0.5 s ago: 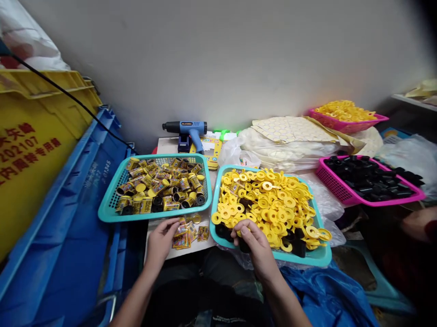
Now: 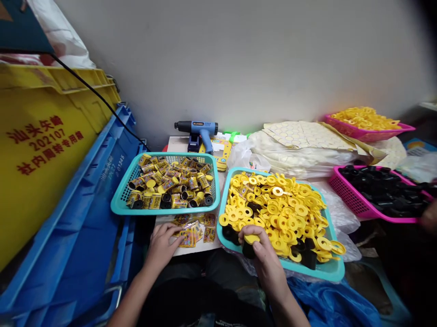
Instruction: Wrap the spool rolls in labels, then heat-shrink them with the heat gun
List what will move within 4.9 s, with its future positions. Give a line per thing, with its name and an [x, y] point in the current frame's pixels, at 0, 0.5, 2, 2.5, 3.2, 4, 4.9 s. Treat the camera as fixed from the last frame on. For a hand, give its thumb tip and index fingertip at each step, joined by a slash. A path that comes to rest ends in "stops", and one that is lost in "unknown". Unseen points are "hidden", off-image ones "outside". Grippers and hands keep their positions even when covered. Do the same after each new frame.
black spool with yellow cap: [250, 245] [236, 254] [207, 240] [205, 249] hidden hidden hidden
yellow printed label sleeve: [187, 237] [188, 234] [197, 245] [199, 250] hidden hidden hidden
left hand: [182, 235]/[182, 231] [180, 229]/[183, 229] [200, 245]/[202, 236] [208, 256]/[208, 241] [196, 193]/[192, 182] [188, 235]/[188, 229] [186, 235]/[185, 230]
right hand: [254, 241]/[244, 237] [239, 249]/[229, 247] [208, 251]/[211, 234] [215, 244]/[204, 233] [266, 207]/[262, 208] [252, 203]/[256, 203] [266, 189]/[259, 182]

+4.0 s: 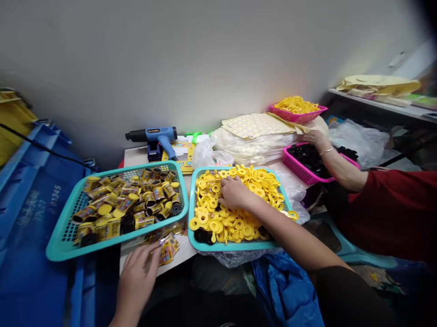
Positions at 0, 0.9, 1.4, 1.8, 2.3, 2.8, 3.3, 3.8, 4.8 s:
black spool with yellow cap: hidden [227, 183] [206, 249] [201, 255] [182, 248] [182, 239] [183, 244] [168, 261] hidden
yellow printed label sleeve: hidden hidden hidden hidden [158, 247] [163, 258] [161, 260] [157, 265] hidden
left hand: [159, 252]/[159, 246] [159, 253]/[157, 247] [157, 248]/[156, 252] [138, 254]/[141, 249] [158, 255]/[151, 236] [160, 253]/[160, 250] [155, 257]/[161, 249] [165, 264]/[167, 251] [209, 236]/[212, 223]
right hand: [220, 198]/[224, 197] [223, 183]/[218, 177] [206, 245]/[196, 241] [195, 260]/[192, 264] [163, 251]/[173, 255] [185, 247]/[185, 229] [186, 243]/[190, 234] [175, 261]/[170, 251] [214, 213]/[218, 213]

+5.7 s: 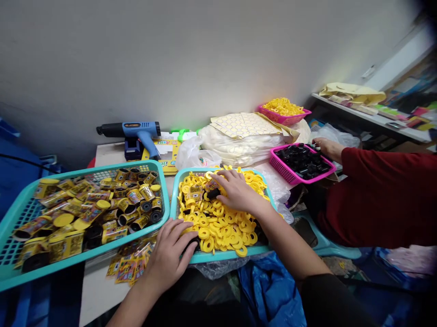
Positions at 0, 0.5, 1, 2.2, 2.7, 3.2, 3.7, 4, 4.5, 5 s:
black spool with yellow cap: hidden hidden hidden [202, 212] [207, 209] [179, 250] [131, 275] [140, 262] [141, 272] [122, 285]
yellow printed label sleeve: hidden hidden hidden hidden hidden hidden [103, 283] [119, 279] [120, 286] [106, 296]
left hand: [191, 243]/[198, 233] [198, 242]/[199, 235] [202, 241]/[201, 234] [125, 272]/[124, 271] [96, 277]/[103, 276] [89, 281]/[93, 278] [87, 289]/[89, 274] [109, 279]/[112, 269] [109, 284]/[125, 265] [128, 292]/[127, 270]
right hand: [218, 195]/[210, 182] [213, 225]/[213, 224] [203, 216]/[204, 217] [210, 216]/[204, 209] [208, 213]/[204, 204] [177, 246]/[171, 244] [101, 278]/[121, 282] [140, 259]/[140, 253] [146, 278]/[145, 257] [127, 293]/[127, 261]

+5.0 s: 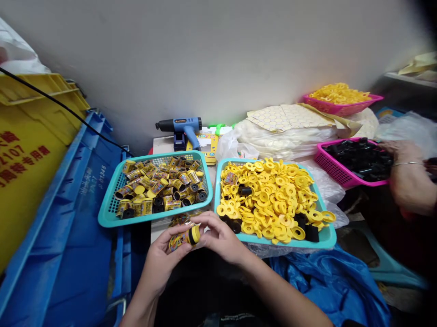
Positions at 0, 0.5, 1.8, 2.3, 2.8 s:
left hand: [192, 243]/[188, 229] [194, 242]/[193, 232] [246, 210]/[242, 209] [263, 228]/[257, 220] [256, 208]/[251, 204]
right hand: [195, 241]/[190, 221] [202, 231]/[194, 228] [252, 196]/[249, 196] [277, 240]/[266, 224] [261, 202]/[259, 200]

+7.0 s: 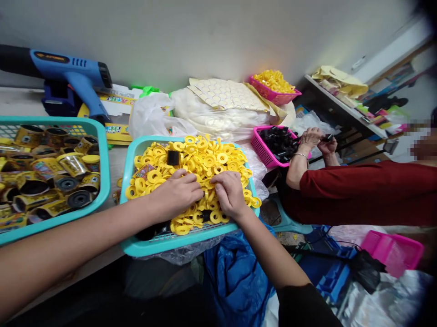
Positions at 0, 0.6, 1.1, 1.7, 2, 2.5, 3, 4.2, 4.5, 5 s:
black spool with yellow cap: hidden hidden [194, 188] [126, 304] [104, 317] [93, 321] outside outside outside hidden
left hand: [196, 198]/[195, 198] [188, 200]/[190, 196] [141, 214]/[150, 192] [51, 268]/[51, 254] [44, 260]/[51, 254] [13, 278]/[27, 268] outside outside outside [108, 210]/[119, 191]
right hand: [217, 185]/[210, 186] [209, 190]/[203, 188] [188, 195]/[189, 175] [118, 315]/[127, 283] outside/[105, 295] outside/[86, 303] outside/[34, 319] outside outside [259, 198]/[255, 192]

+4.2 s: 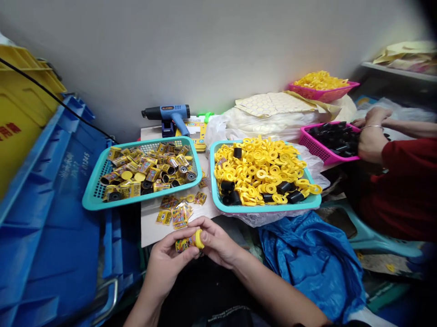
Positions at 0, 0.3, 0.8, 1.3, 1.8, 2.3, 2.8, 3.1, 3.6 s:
yellow printed label sleeve: [184, 244] [185, 235] hidden hidden hidden hidden hidden hidden hidden
black spool with yellow cap: [296, 197] [296, 197] [296, 197] [296, 197] [295, 191] [294, 184] [245, 193] [235, 200] [231, 198]
left hand: [199, 245]/[193, 233] [198, 236]/[195, 225] [217, 174]/[216, 168] [289, 197]/[294, 187] [268, 190]/[275, 186] [234, 183]/[243, 179] [179, 212]/[177, 209] [176, 209]/[174, 210] [165, 208]/[169, 206]
right hand: [203, 235]/[191, 228] [203, 229]/[192, 218] [320, 175]/[315, 173] [320, 178]/[312, 172] [283, 185]/[287, 183] [290, 180]/[293, 173] [242, 194]/[241, 186] [230, 201]/[230, 192] [227, 201]/[226, 193]

